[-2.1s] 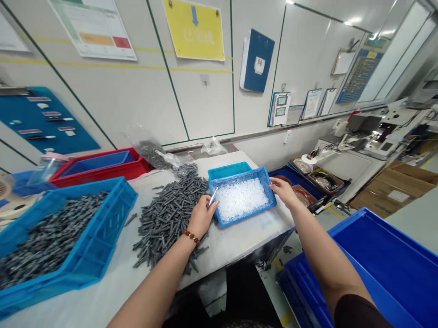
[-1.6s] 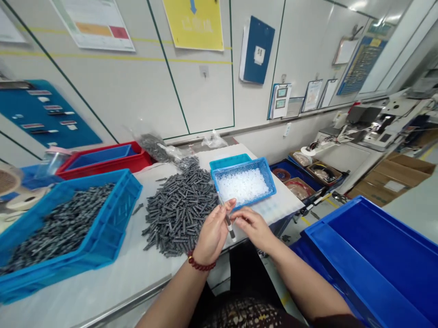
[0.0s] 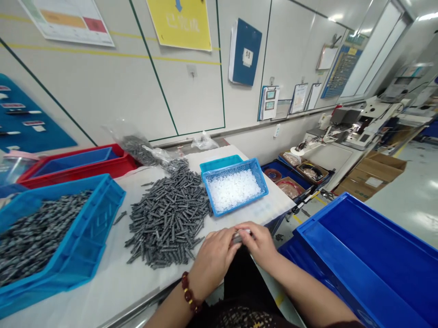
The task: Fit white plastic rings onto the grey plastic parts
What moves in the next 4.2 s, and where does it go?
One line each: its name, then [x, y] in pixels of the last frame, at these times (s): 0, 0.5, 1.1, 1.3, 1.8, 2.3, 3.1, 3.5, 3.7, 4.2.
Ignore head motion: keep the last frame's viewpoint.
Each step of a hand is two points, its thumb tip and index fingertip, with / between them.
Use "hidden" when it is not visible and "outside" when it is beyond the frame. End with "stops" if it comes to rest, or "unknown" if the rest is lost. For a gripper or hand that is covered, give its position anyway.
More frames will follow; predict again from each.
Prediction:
thin metal ring-loading rod: [240, 237] [259, 201] [252, 207] [250, 207] [250, 199] [243, 223] [266, 194] [261, 192] [264, 190] [268, 188]
left hand: [234, 240]/[239, 238] [212, 221]/[214, 211] [214, 224]/[218, 216] [215, 225]/[219, 218] [222, 202]/[225, 195] [239, 225]/[237, 229] [229, 215]/[232, 204] [231, 215]/[233, 202] [230, 208]/[231, 198] [229, 202]/[232, 196]
right hand: [241, 231]/[235, 231] [270, 201]/[267, 203] [259, 210]/[255, 208] [256, 210]/[252, 210] [260, 197]/[256, 203] [246, 222]/[239, 213] [279, 191]/[272, 196] [271, 188]/[266, 194] [275, 186]/[269, 192] [279, 184]/[273, 191]

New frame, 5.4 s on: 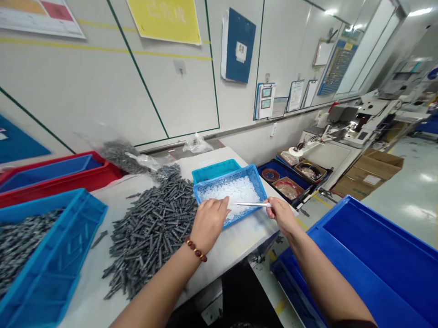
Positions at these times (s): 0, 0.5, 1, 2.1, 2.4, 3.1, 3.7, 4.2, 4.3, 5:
thin metal ring-loading rod: [253, 204] [243, 231] [261, 189] [261, 187] [260, 188] [258, 187] [259, 187] [249, 221] [243, 233] [247, 187]
left hand: [228, 208]/[228, 202] [237, 230]/[233, 235] [223, 227]/[224, 213] [221, 229]/[224, 217] [221, 230]/[224, 217] [220, 230]/[222, 217] [221, 216]/[224, 205] [233, 223]/[231, 230] [233, 232]/[232, 239] [208, 233]/[209, 217]
right hand: [269, 196]/[263, 204] [250, 225]/[243, 232] [276, 185]/[272, 196] [273, 181]/[269, 190] [271, 181]/[268, 190] [269, 179]/[267, 190] [269, 179]/[266, 188] [263, 210]/[259, 218] [254, 223]/[251, 232] [261, 180]/[259, 192]

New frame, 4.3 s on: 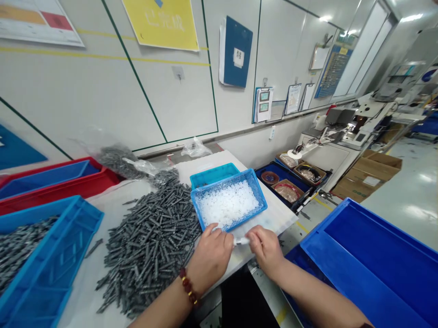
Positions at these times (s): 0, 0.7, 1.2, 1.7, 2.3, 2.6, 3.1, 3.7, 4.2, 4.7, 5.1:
thin metal ring-loading rod: [242, 241] [245, 192] [242, 192] [237, 192] [235, 226] [231, 225] [242, 190] [247, 188] [251, 190] [248, 189] [245, 188]
left hand: [231, 239]/[231, 247] [206, 241]/[206, 224] [206, 240]/[207, 225] [205, 239]/[206, 223] [221, 232]/[219, 235] [222, 235]/[223, 224] [210, 240]/[211, 222] [210, 240]/[211, 222] [210, 242]/[211, 226] stops
right hand: [253, 230]/[249, 239] [260, 185]/[258, 197] [255, 186]/[253, 195] [249, 185]/[246, 192] [247, 214]/[246, 223] [242, 211]/[239, 222] [253, 186]/[251, 194] [260, 181]/[256, 190] [265, 186]/[262, 195] [262, 186]/[258, 195] [257, 184]/[253, 192]

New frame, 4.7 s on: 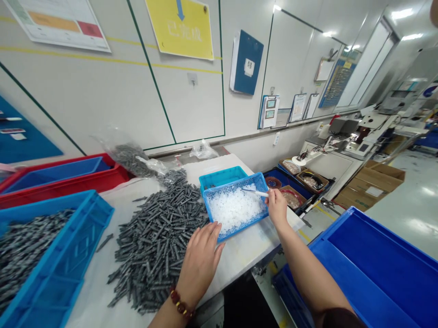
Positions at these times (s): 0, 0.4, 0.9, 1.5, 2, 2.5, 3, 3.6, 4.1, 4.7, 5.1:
thin metal ring-loading rod: [257, 192] [254, 191] [252, 192] [247, 190] [250, 220] [237, 200] [236, 191] [232, 192] [249, 228] [268, 207] [265, 206]
left hand: [221, 242]/[222, 226] [219, 243]/[220, 227] [219, 243]/[221, 227] [217, 239]/[220, 224] [232, 226]/[227, 233] [219, 234]/[216, 215] [209, 243]/[210, 225] [207, 238]/[208, 221] [230, 234]/[228, 238] [220, 245]/[220, 228] [221, 246]/[222, 230]
right hand: [271, 189]/[266, 199] [267, 188]/[262, 196] [264, 187]/[261, 196] [258, 183]/[255, 192] [265, 206]/[263, 216] [253, 191]/[250, 201] [246, 182]/[246, 192] [245, 183]/[244, 192] [265, 214]/[262, 226] [284, 201]/[280, 212] [280, 201]/[277, 209]

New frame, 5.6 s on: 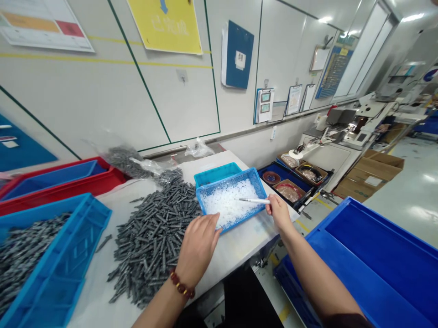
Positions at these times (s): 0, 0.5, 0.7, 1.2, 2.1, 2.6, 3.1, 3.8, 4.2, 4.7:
thin metal ring-loading rod: [256, 200] [243, 239] [242, 235] [244, 232] [249, 192] [247, 194] [254, 197] [246, 203] [249, 227] [235, 254]
left hand: [221, 228]/[221, 216] [230, 241]/[227, 251] [229, 240]/[228, 235] [231, 239]/[231, 240] [215, 247]/[217, 232] [217, 249]/[218, 234] [217, 244]/[219, 231] [221, 207]/[228, 197] [234, 231]/[231, 235] [211, 282]/[211, 269]
right hand: [269, 193]/[266, 203] [259, 226]/[257, 237] [256, 218]/[254, 229] [257, 214]/[255, 226] [261, 184]/[262, 193] [258, 186]/[260, 195] [266, 188]/[265, 198] [262, 192]/[260, 202] [266, 214]/[264, 224] [240, 237]/[236, 244]

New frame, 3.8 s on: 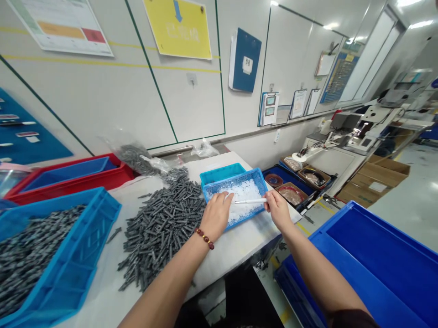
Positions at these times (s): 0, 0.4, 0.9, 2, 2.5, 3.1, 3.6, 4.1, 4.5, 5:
thin metal ring-loading rod: [250, 201] [253, 225] [240, 249] [213, 244] [196, 236] [197, 277] [196, 291] [197, 289] [198, 284] [204, 261]
grey plastic part: hidden hidden hidden hidden [161, 245] [172, 292] [180, 303] [182, 300] [192, 292] [202, 263]
left hand: [226, 205]/[233, 196] [239, 228]/[235, 232] [215, 276]/[216, 263] [197, 250]/[199, 250] [159, 245]/[169, 240] [165, 301]/[171, 294] [173, 313]/[181, 303] [174, 308]/[185, 297] [175, 307]/[185, 296] [176, 259]/[182, 256]
right hand: [267, 191]/[265, 201] [270, 212]/[267, 222] [245, 233]/[241, 239] [213, 250]/[211, 251] [193, 238]/[201, 247] [193, 282]/[202, 282] [191, 299]/[203, 291] [194, 296]/[203, 289] [191, 295]/[204, 286] [203, 265]/[207, 269]

